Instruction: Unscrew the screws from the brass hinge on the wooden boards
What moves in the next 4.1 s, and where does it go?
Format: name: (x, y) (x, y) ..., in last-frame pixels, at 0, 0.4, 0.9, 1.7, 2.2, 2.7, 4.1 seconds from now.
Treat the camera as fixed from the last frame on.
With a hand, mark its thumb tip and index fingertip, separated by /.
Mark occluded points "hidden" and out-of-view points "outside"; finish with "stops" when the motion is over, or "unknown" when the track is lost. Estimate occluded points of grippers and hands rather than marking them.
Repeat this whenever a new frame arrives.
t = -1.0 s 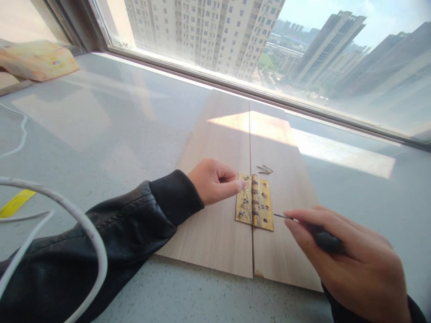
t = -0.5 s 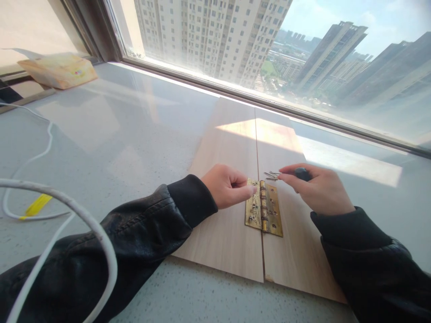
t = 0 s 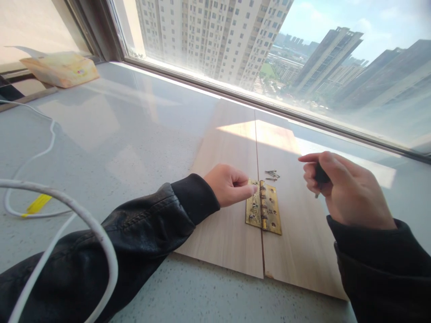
black-handled screwdriver: (321, 177) (296, 175) (288, 172) (280, 174) (275, 172) (284, 173) (280, 171)
right hand: (321, 153)/(301, 162) (315, 151)/(308, 163) (303, 156)/(294, 166) (284, 164)/(279, 166) (288, 165)/(276, 159) (294, 157)/(279, 180) (294, 165)/(267, 169)

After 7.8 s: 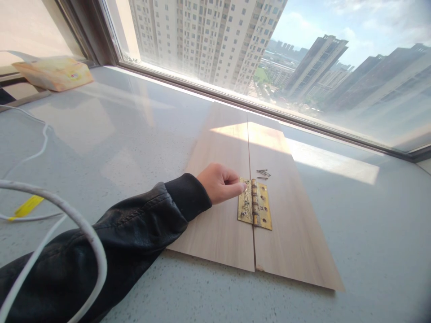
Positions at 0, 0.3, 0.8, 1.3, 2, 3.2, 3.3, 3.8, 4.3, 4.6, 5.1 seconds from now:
black-handled screwdriver: hidden (304, 201) (279, 166) (274, 167) (266, 168) (265, 169) (266, 170) (266, 168) (264, 171) stops
right hand: (197, 248)/(194, 226) (305, 199)/(280, 193) (270, 165)/(273, 167) (266, 166)/(270, 168) (257, 169)/(269, 162) (277, 163)/(261, 159) (281, 157)/(258, 163) (280, 165)/(267, 155) (272, 170)/(257, 169) (274, 169)/(268, 163) (271, 174)/(252, 168)

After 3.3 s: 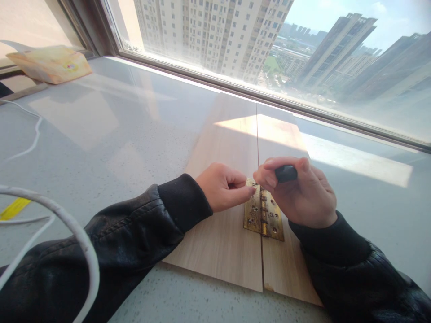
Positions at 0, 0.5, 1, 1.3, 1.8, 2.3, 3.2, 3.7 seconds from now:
black-handled screwdriver: (283, 174) (282, 172) (280, 175) (280, 173) (280, 177) (288, 175) (285, 172) (299, 187)
right hand: (303, 158)/(272, 165) (302, 169)/(284, 155) (291, 175)/(270, 172) (293, 174)/(284, 165) (290, 180)/(264, 170) (319, 159)/(276, 176) (307, 168)/(282, 167) (353, 150)/(285, 182)

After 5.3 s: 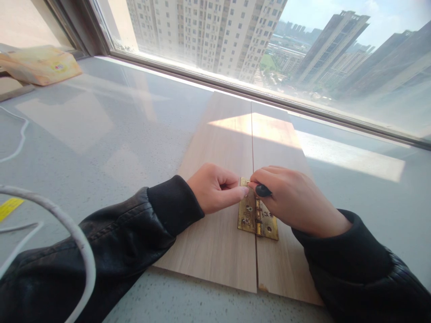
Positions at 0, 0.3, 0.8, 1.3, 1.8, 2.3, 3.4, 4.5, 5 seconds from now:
black-handled screwdriver: (263, 190) (267, 186) (264, 184) (260, 187) (265, 190) (266, 185) (268, 188) (292, 166) (296, 165)
small metal screw: (249, 184) (248, 183) (248, 183) (248, 183) (247, 183) hidden (247, 184) (267, 169) (268, 168)
right hand: (257, 187)/(261, 194) (250, 184)/(260, 190) (251, 180)/(265, 190) (253, 182)/(264, 195) (256, 186)/(255, 192) (249, 181)/(261, 189) (255, 187)/(251, 186) (270, 166)/(272, 167) (276, 164)/(276, 164)

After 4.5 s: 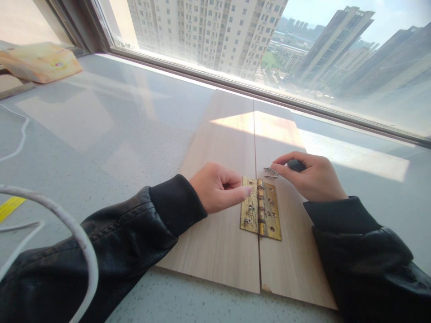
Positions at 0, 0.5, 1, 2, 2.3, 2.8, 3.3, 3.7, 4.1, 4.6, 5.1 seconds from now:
black-handled screwdriver: (296, 165) (299, 164) (319, 164) (274, 171) (275, 170) (274, 170) (274, 170) (274, 174) (276, 170) (282, 171) (282, 169)
small metal screw: hidden hidden hidden (250, 192) (250, 192) (250, 192) (250, 193) (250, 195) (255, 199) (261, 200) (259, 201)
left hand: (250, 190)/(223, 195) (249, 190)/(223, 195) (249, 190)/(222, 193) (251, 190)/(222, 195) (250, 190)/(223, 195) (250, 190)/(222, 194) (250, 190)/(223, 195) (256, 184)/(240, 187) (283, 177)/(295, 161) (285, 183)/(292, 171) (286, 183)/(283, 177)
right hand: (273, 165)/(275, 166) (279, 163)/(279, 163) (323, 143)/(310, 149) (285, 161)/(274, 155) (289, 160)/(278, 154) (277, 164)/(274, 156) (286, 159)/(282, 155) (291, 164)/(281, 154) (289, 162)/(285, 151) (297, 161)/(285, 157) (278, 162)/(311, 186)

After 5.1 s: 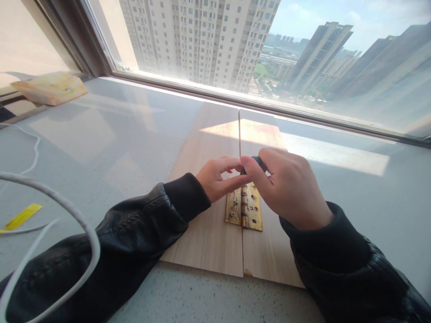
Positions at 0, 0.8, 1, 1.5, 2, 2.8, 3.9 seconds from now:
black-handled screwdriver: (251, 166) (247, 172) (245, 174) (245, 175) (247, 168) stops
left hand: (254, 178)/(256, 173) (254, 184)/(247, 179) (255, 186)/(251, 178) (247, 183)/(255, 178) (252, 184)/(245, 174) (251, 184)/(255, 178) (255, 184)/(254, 173)
right hand: (244, 161)/(270, 177) (244, 160)/(280, 186) (246, 163)/(276, 186) (248, 163)/(276, 186) (252, 150)/(274, 181) (246, 162)/(273, 180) (250, 153)/(277, 182)

